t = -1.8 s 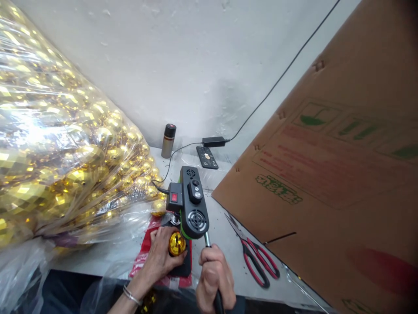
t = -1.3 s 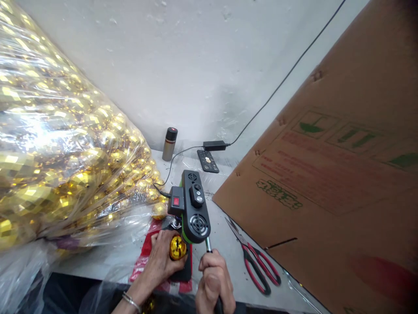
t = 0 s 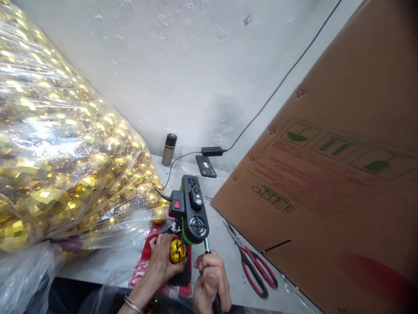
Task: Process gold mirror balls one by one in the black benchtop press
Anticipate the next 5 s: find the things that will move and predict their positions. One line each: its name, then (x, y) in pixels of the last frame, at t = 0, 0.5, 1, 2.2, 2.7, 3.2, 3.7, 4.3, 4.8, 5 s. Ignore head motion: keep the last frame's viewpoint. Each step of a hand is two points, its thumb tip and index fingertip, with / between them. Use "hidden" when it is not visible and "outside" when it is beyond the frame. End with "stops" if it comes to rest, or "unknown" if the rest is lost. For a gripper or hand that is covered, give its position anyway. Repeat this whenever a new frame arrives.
black press lever handle: (214, 290) (226, 279) (212, 286) (228, 277) (222, 283) (221, 282) (223, 284) (228, 280) (227, 282) (228, 284)
gold mirror ball: (177, 250) (177, 249) (177, 250) (167, 274) hidden hidden hidden hidden hidden hidden
gold mirror ball: (159, 215) (159, 215) (159, 215) (159, 215) (159, 215) (160, 213) (148, 251) (168, 243) (173, 252) (176, 252)
left hand: (180, 259)/(179, 243) (179, 258)/(179, 242) (180, 257)/(178, 240) (172, 286)/(170, 261) (144, 261)/(151, 258) (164, 219)/(166, 210) (148, 245)/(149, 237) (171, 242)/(165, 232) (175, 259)/(174, 240) (179, 260)/(178, 241)
right hand: (214, 273)/(197, 283) (220, 254)/(206, 272) (213, 270)/(199, 282) (220, 250)/(209, 269) (214, 255)/(202, 269) (214, 256)/(203, 271) (216, 254)/(204, 271) (220, 248)/(209, 271) (219, 251)/(208, 272) (220, 252)/(208, 270)

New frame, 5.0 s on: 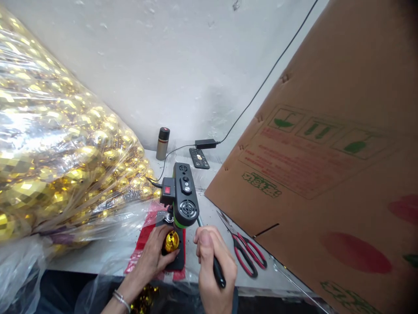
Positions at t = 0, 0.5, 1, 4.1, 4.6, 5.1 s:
black press lever handle: (214, 262) (208, 270) (201, 273) (210, 253) (210, 253) (211, 258)
gold mirror ball: hidden hidden hidden (153, 238) (169, 238) (171, 239)
left hand: (174, 248)/(173, 231) (174, 247)/(173, 233) (175, 247)/(173, 232) (154, 233)/(150, 227) (170, 243)/(169, 227) (173, 246)/(173, 232)
right hand: (206, 233)/(195, 251) (201, 247)/(192, 265) (200, 253)/(187, 265) unknown

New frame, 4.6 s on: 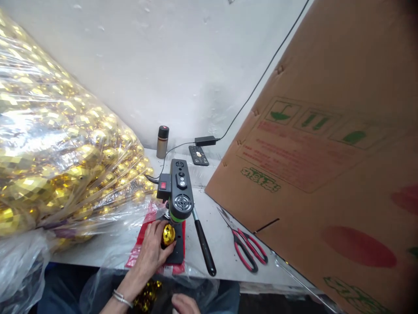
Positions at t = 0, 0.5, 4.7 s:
left hand: (169, 238)/(168, 223) (172, 241)/(172, 228) (148, 228)/(145, 217)

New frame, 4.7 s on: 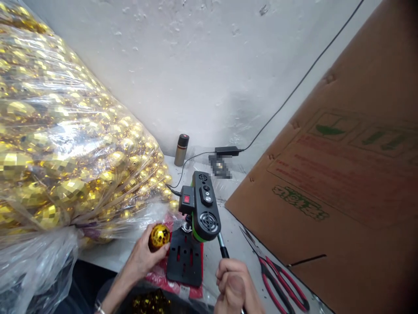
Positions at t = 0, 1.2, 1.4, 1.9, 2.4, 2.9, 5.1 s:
gold mirror ball: (159, 236) (182, 253) (182, 251) (171, 242) (184, 250) (186, 250) (186, 254)
left hand: (165, 239)/(161, 226) (186, 262)/(181, 242) (186, 259)/(181, 239) (172, 237)/(174, 231) (186, 256)/(184, 237) (188, 259)/(189, 242) (186, 267)/(187, 245)
right hand: (233, 269)/(218, 296) (229, 266)/(217, 289) (230, 267)/(217, 289) (232, 259)/(221, 283) (231, 261)/(219, 283) (229, 275)/(214, 298) unknown

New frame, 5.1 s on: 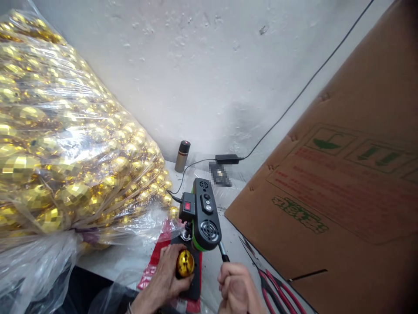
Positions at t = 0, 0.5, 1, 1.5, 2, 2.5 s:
black press lever handle: hidden hidden (235, 301) (240, 298) (238, 301) (223, 296)
gold mirror ball: hidden hidden (166, 227) (181, 256) (185, 259) (185, 261)

